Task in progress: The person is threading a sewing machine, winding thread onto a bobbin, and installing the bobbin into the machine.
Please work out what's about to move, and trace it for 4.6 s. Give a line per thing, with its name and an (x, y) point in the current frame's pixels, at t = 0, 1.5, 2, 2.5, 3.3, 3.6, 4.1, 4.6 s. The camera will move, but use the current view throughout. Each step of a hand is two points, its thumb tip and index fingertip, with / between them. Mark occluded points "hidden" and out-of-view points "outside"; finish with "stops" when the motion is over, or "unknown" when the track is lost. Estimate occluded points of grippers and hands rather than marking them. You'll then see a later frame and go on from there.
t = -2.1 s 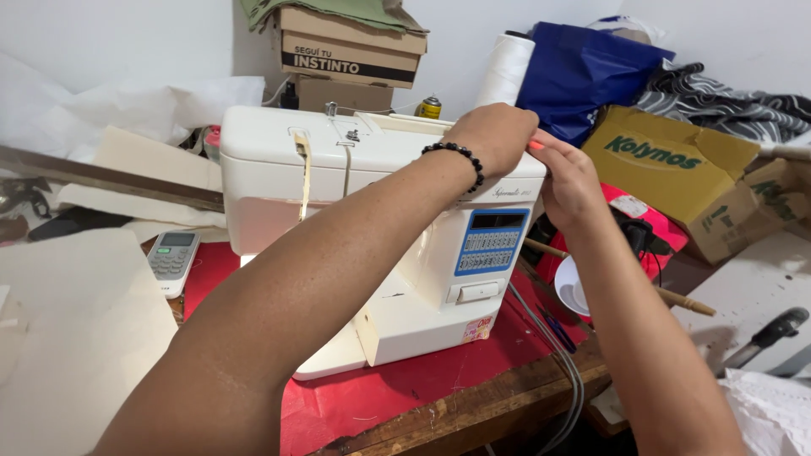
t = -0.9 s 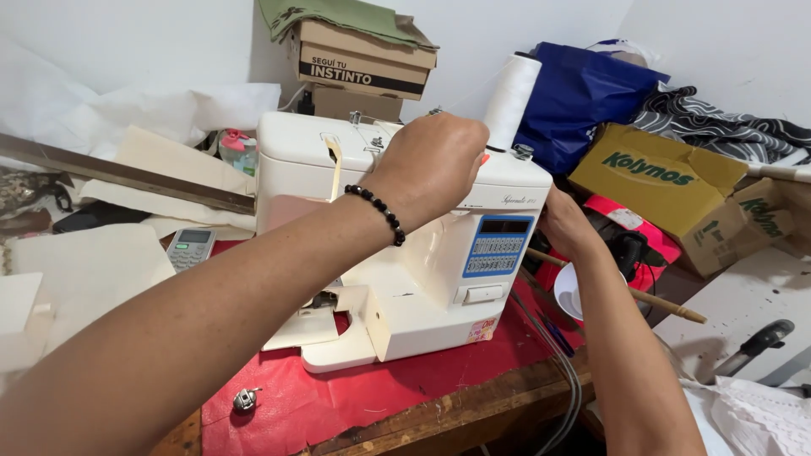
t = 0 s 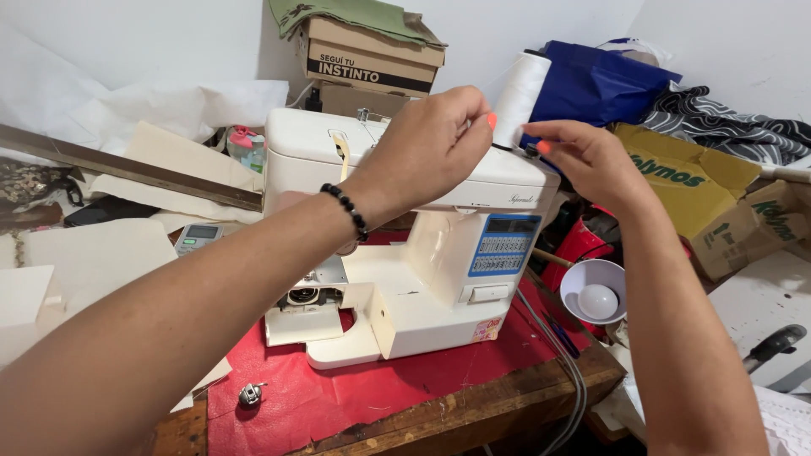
left hand: (485, 116)/(476, 140) (430, 183)/(423, 199) (456, 177)/(447, 199) (419, 162)/(415, 181) (393, 135)/(384, 158) (388, 130)/(379, 154) (391, 134)/(383, 159) (382, 123)/(386, 151)
right hand: (539, 146)/(530, 126) (539, 143)/(542, 151) (545, 149)/(549, 151) (519, 140)/(527, 152) (541, 155)/(542, 155) (535, 155)/(538, 157) (521, 142)/(525, 151) (548, 160)/(549, 159)

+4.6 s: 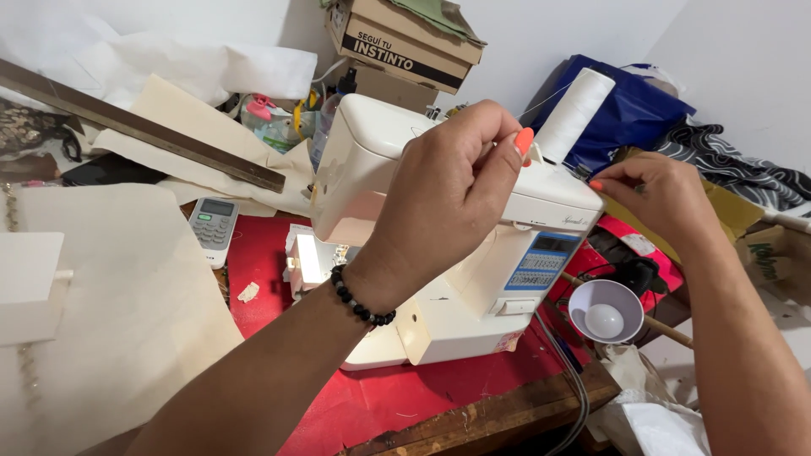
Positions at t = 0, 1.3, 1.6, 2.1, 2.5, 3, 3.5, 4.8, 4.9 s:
left hand: (519, 139)/(510, 168) (505, 128)/(500, 153) (508, 127)/(498, 156) (517, 130)/(509, 162) (512, 133)/(500, 164) (583, 190)/(572, 212) (594, 211)/(590, 238) (532, 209)/(516, 219) (526, 213)/(515, 219)
right hand: (599, 182)/(599, 181) (585, 165)/(583, 163) (579, 156)/(579, 163) (600, 175)/(602, 173) (592, 145)/(588, 161) (593, 152)/(572, 164) (582, 166)/(572, 166) (690, 173)/(663, 159) (704, 154)/(671, 143)

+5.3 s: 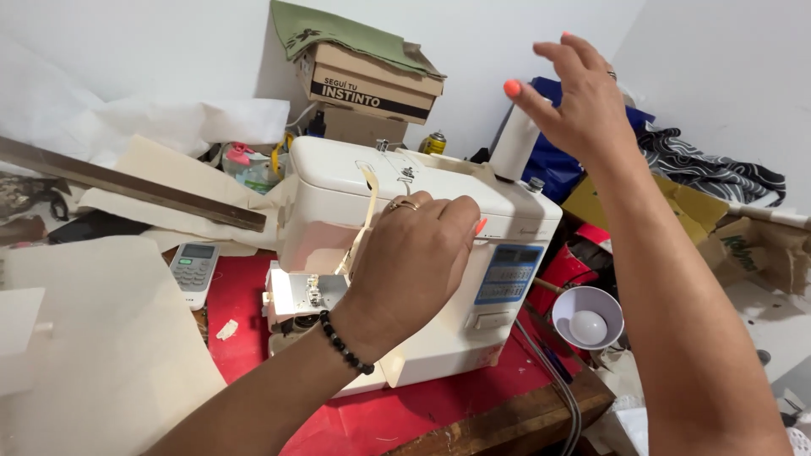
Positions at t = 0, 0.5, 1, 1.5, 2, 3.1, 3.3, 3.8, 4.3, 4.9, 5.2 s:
right hand: (515, 89)/(538, 49) (501, 91)/(527, 75) (500, 95)/(524, 70) (498, 96)/(524, 79) (512, 99)/(518, 81) (498, 102)/(518, 83) (496, 102)/(517, 83) (513, 101)/(519, 80) (526, 88)/(513, 84) (499, 96)/(517, 90) (502, 97)/(521, 90)

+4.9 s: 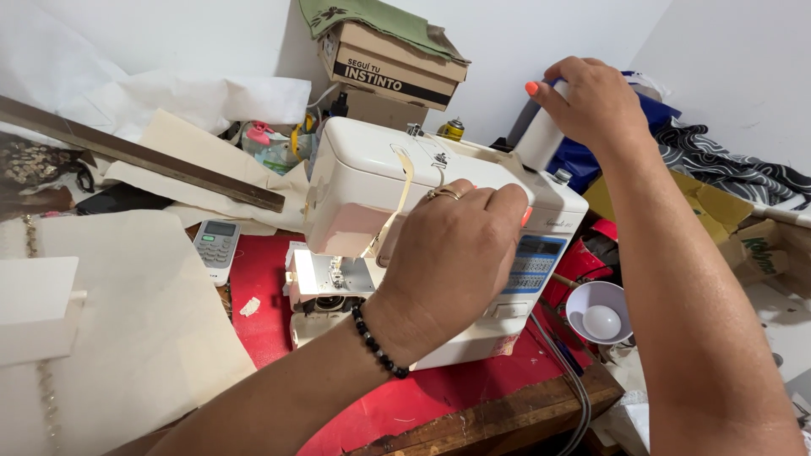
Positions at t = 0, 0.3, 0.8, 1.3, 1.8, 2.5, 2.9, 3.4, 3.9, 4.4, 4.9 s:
right hand: (534, 83)/(552, 78) (538, 84)/(556, 78) (539, 82)/(553, 73) (558, 78)/(546, 80) (539, 82)/(553, 81) (534, 84)/(552, 78) stops

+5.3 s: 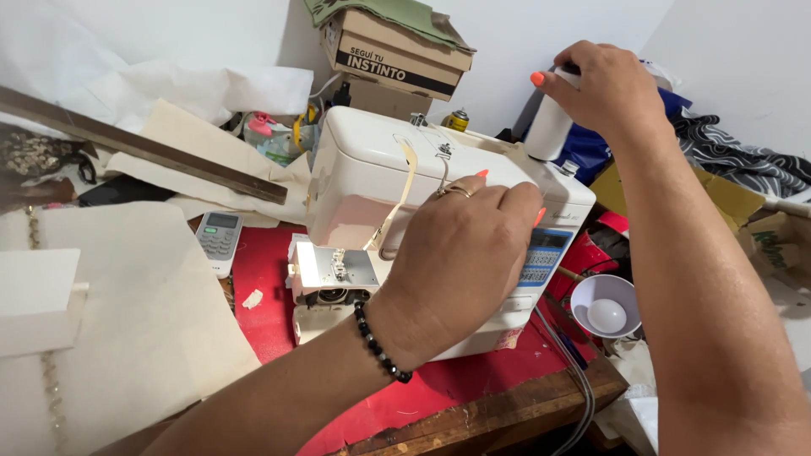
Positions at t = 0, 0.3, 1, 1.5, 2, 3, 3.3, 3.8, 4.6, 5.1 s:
left hand: (514, 208)/(513, 223) (518, 205)/(508, 222) (516, 204)/(512, 223) (521, 207)/(518, 223) (507, 208)/(511, 221) (515, 210)/(521, 222) (498, 219)/(511, 231) (506, 217)/(518, 226) stops
right hand: (540, 73)/(564, 66) (565, 74)/(558, 57) (542, 71)/(560, 67) stops

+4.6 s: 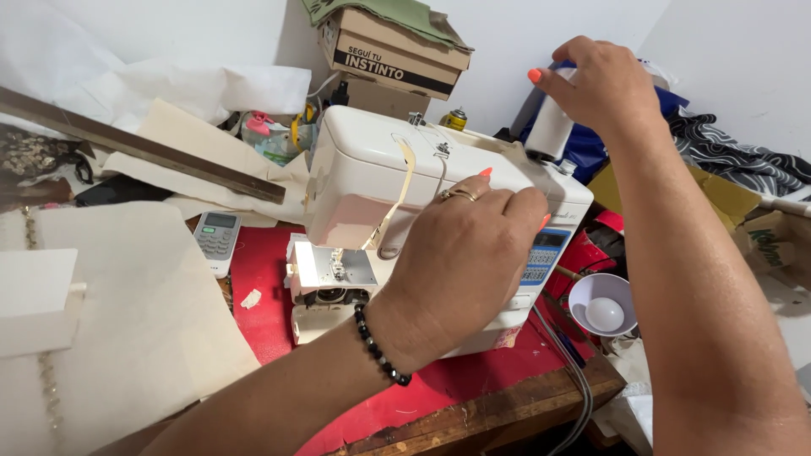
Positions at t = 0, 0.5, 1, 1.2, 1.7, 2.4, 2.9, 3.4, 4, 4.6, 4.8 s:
left hand: (503, 220)/(520, 229) (502, 222)/(518, 229) (513, 210)/(509, 228) (523, 212)/(510, 225) (523, 212)/(516, 230) (513, 210)/(509, 223) (517, 209)/(514, 223) (504, 217)/(521, 223) stops

